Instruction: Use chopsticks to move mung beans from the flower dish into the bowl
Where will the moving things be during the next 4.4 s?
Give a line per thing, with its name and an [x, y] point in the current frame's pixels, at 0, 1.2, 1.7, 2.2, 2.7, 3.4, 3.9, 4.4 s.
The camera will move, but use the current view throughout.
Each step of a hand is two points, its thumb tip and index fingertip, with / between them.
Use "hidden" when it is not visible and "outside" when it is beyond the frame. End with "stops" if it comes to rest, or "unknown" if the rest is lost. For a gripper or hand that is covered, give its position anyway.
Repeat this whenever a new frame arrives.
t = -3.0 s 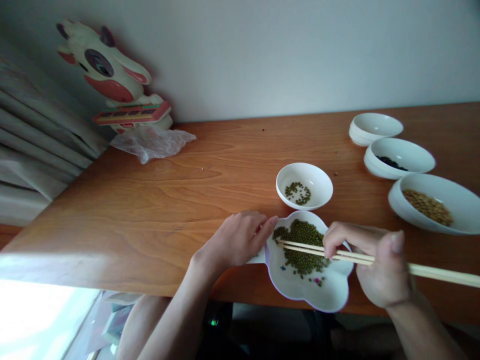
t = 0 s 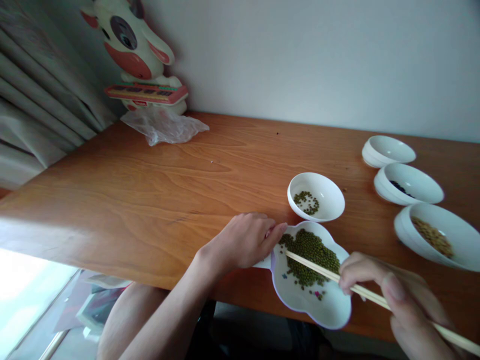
pair of wooden chopsticks: [379, 299] [384, 290] [385, 288] [385, 289] [386, 290] [390, 290] [396, 288] [389, 288]
right hand: [384, 277]/[346, 294] [396, 262]/[338, 287] [412, 266]/[338, 280] [402, 266]/[337, 283] [404, 266]/[333, 282] [411, 262]/[338, 284] [445, 266]/[350, 284] [398, 258]/[334, 282]

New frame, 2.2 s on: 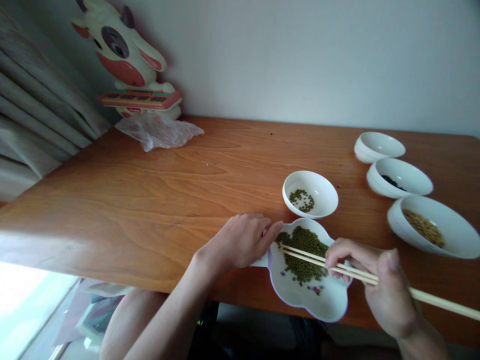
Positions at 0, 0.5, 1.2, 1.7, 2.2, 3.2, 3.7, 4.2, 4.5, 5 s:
pair of wooden chopsticks: [377, 280] [378, 280] [381, 280] [386, 278] [381, 278] [435, 248] [420, 278] [388, 284] [390, 287] [391, 288]
right hand: [391, 257]/[333, 277] [393, 256]/[329, 276] [399, 252]/[333, 278] [429, 253]/[345, 277] [387, 249]/[329, 276] outside/[420, 229] [398, 241]/[358, 269] [359, 253]/[332, 275] [369, 260]/[334, 278] [374, 259]/[335, 279]

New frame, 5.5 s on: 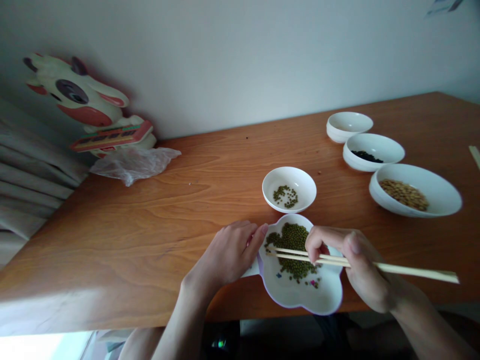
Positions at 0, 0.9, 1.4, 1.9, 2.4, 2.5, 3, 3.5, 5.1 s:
pair of wooden chopsticks: [365, 265] [374, 262] [363, 259] [385, 239] [384, 247] [379, 255] [364, 262] [362, 261] [437, 228]
right hand: [347, 239]/[321, 269] [379, 234]/[329, 268] [358, 233]/[322, 266] [471, 206]/[365, 242] [448, 215]/[354, 250] [409, 224]/[342, 262] [356, 234]/[321, 265] [356, 233]/[320, 265] outside/[399, 229]

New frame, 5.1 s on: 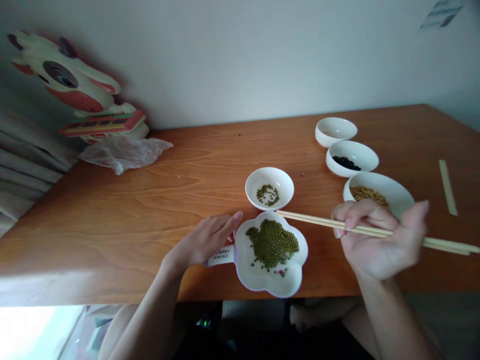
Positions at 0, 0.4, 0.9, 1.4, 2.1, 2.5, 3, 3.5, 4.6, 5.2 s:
pair of wooden chopsticks: [377, 232] [363, 267] [362, 268] [359, 266] [353, 261] [350, 262] [344, 278] [318, 287] [324, 287] [320, 290]
left hand: [239, 222]/[239, 236] [216, 241]/[223, 240] [220, 244]/[223, 241] [222, 246]/[226, 244] [223, 250]/[229, 248] [223, 251]/[228, 249] [227, 260]/[229, 252] [228, 260]/[229, 254] stops
right hand: [430, 207]/[350, 231] [398, 244]/[349, 262] [394, 243]/[347, 257] [389, 240]/[346, 262] [382, 240]/[345, 250] [370, 238]/[339, 244] [366, 259]/[322, 265] [328, 265]/[293, 278] [341, 265]/[298, 280] [340, 270]/[294, 281]

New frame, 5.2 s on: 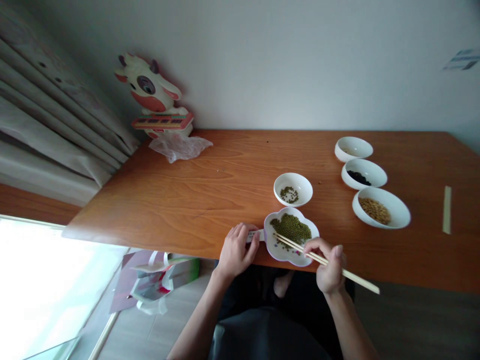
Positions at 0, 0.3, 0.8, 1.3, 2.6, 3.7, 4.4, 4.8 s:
pair of wooden chopsticks: [325, 262] [329, 263] [359, 233] [364, 259] [329, 277] [365, 256] [369, 245] [354, 251]
right hand: [341, 249]/[305, 257] [351, 253]/[309, 259] [403, 229]/[342, 223] [403, 251]/[338, 247] [339, 266]/[305, 268] [405, 250]/[336, 241] [413, 242]/[358, 238] [383, 239]/[351, 249]

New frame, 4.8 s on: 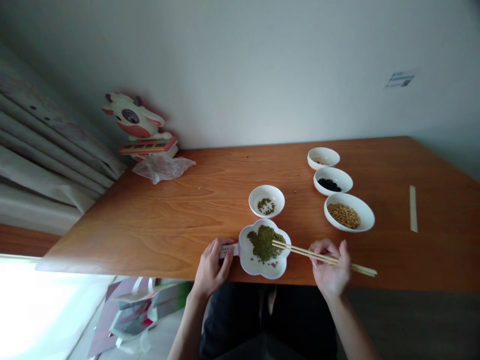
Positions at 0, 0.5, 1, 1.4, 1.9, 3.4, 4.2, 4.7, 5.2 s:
pair of wooden chopsticks: [324, 258] [325, 258] [326, 259] [326, 259] [324, 258] [293, 279] [287, 275] [283, 273] [292, 279]
left hand: [232, 250]/[233, 246] [232, 245]/[233, 240] [243, 237]/[236, 241] [250, 232]/[244, 235] [239, 254]/[245, 234] [242, 226]/[242, 228] stops
right hand: [348, 243]/[321, 256] [346, 243]/[325, 255] [345, 243]/[327, 257] [340, 242]/[327, 256] [335, 242]/[324, 257] [321, 281]/[286, 280] [310, 279]/[279, 278] [313, 283]/[278, 274] [320, 297]/[289, 281]

